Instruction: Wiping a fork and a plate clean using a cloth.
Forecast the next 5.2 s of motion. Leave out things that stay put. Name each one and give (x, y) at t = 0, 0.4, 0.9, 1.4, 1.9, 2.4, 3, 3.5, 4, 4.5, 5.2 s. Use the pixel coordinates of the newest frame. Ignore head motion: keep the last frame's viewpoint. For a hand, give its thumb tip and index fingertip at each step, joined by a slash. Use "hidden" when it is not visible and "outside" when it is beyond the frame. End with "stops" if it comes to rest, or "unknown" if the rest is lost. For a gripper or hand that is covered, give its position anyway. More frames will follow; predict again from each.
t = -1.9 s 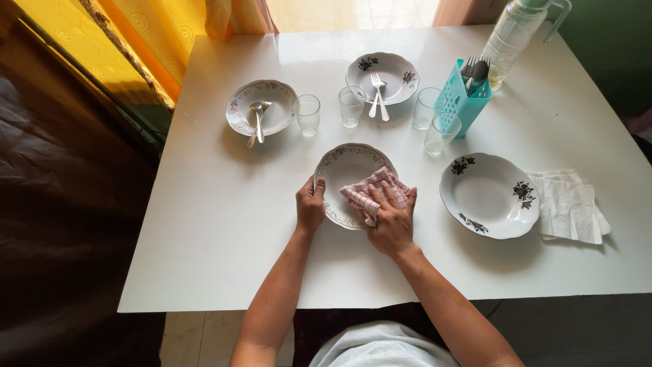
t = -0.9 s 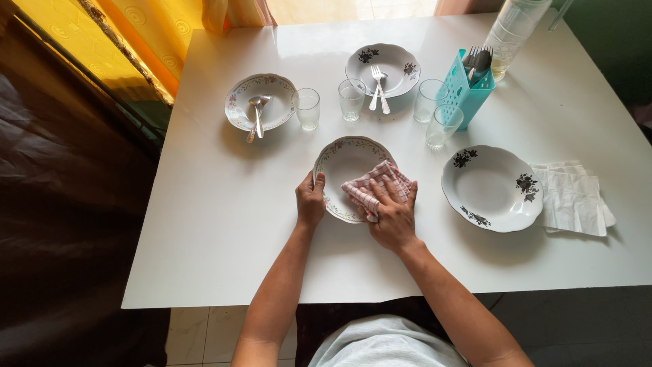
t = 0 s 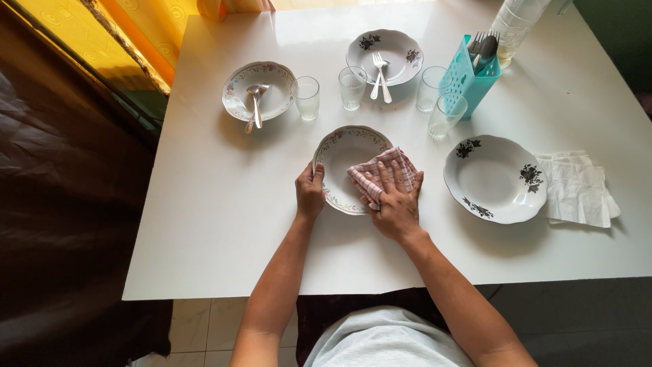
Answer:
red and white checked cloth: (383, 176) (368, 181) (352, 163) (361, 145) (342, 151) (369, 143) (336, 161) (360, 164) (361, 161) (356, 174) (361, 177)
right hand: (363, 197)/(364, 175) (352, 209)/(341, 186) (333, 190)/(330, 160) (334, 166)/(333, 139) (325, 176)/(320, 149) (341, 159)/(344, 133) (328, 186)/(317, 164) (349, 190)/(339, 167) (340, 185)/(337, 158) (344, 200)/(334, 181) (350, 197)/(344, 182)

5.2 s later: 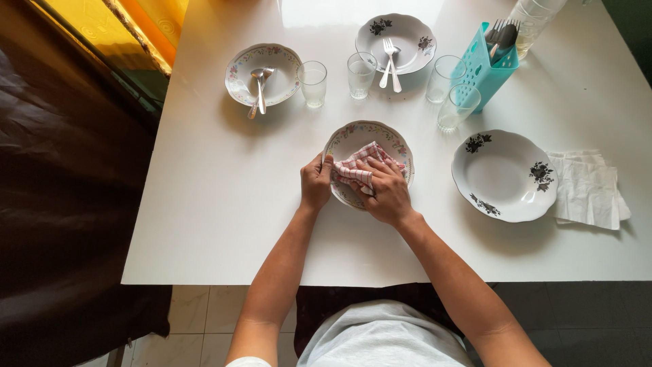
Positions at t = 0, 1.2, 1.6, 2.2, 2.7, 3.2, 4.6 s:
right hand: (355, 186)/(349, 171) (353, 188)/(345, 159) (359, 196)/(345, 178) (367, 186)/(358, 177) (362, 197)/(347, 183) (363, 189)/(351, 180) (364, 196)/(348, 183)

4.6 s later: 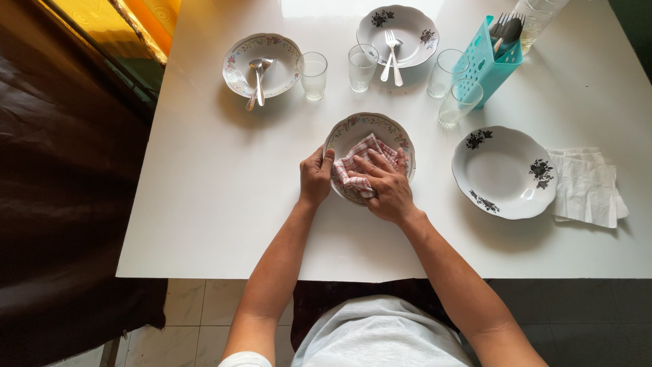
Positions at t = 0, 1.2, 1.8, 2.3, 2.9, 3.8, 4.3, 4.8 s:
right hand: (363, 190)/(347, 177) (364, 191)/(351, 181) (362, 180)/(355, 163) (360, 187)/(349, 166) (360, 187)/(350, 167) (360, 181)/(354, 162) (358, 185)/(348, 172) (364, 177)/(358, 166)

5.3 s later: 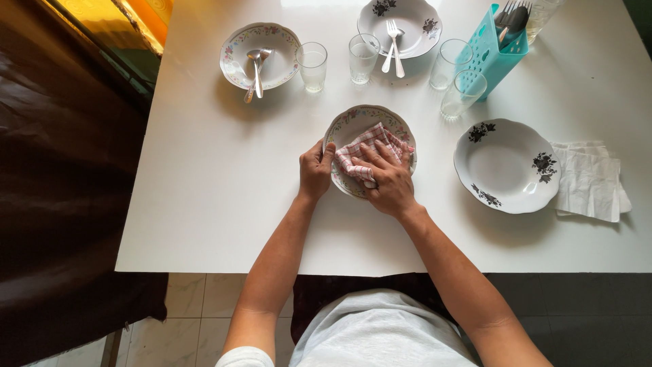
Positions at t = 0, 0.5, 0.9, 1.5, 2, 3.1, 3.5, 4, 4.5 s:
white plate with colorful floral rim: (370, 151) (370, 152) (368, 156) (368, 155) (367, 154) (323, 160) (277, 167) (250, 171) (250, 167)
red and white checked cloth: (372, 152) (373, 153) (371, 156) (372, 155) (374, 151) (346, 154) (295, 157) (266, 163) (274, 149)
left hand: (332, 143)/(338, 139) (332, 143)/(337, 139) (333, 144)/(338, 141) (330, 145)/(336, 143) (329, 144)/(336, 142) (283, 148)/(288, 163) (237, 164)/(236, 175) (207, 169)/(206, 181) (209, 168)/(205, 176)
right hand: (361, 178)/(351, 161) (365, 177)/(356, 164) (361, 183)/(356, 164) (365, 185)/(350, 165) (363, 174)/(356, 155) (343, 175)/(328, 168) (304, 184)/(285, 171) (274, 188)/(261, 181) (280, 164)/(270, 158)

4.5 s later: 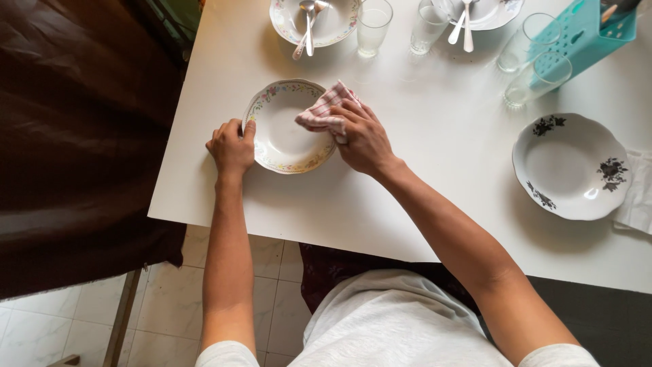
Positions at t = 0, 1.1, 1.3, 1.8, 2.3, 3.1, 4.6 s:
white plate with colorful floral rim: (290, 126) (307, 120) stops
red and white checked cloth: (328, 111) (537, 128) (625, 83) (644, 49) (622, 54) outside (468, 126)
metal spoon: hidden hidden hidden hidden hidden outside (446, 149)
left hand: (251, 122)/(245, 131) (492, 98)/(482, 77) (555, 68)/(549, 45) (610, 26)/(608, 6) (608, 29)/(613, 22) outside (439, 141)/(449, 105)
right hand: (332, 129)/(323, 121) (571, 118)/(568, 110) outside outside (629, 19)/(624, 19) outside (458, 136)/(466, 109)

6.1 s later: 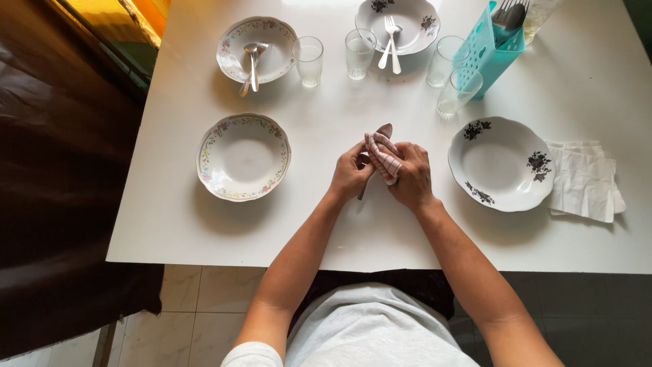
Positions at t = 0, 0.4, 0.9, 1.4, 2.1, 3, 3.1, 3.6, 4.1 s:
red and white checked cloth: (383, 156) (394, 147) (384, 156) (390, 149) (387, 151) (384, 155) (386, 151) (383, 157) (392, 148)
right hand: (383, 166)/(377, 147) (385, 159)/(390, 135) (384, 166)/(375, 145) (386, 162)/(385, 138) (384, 161)/(380, 139) (383, 166)/(375, 143) (385, 166)/(379, 142) (383, 165)/(375, 144) (387, 161)/(386, 136)

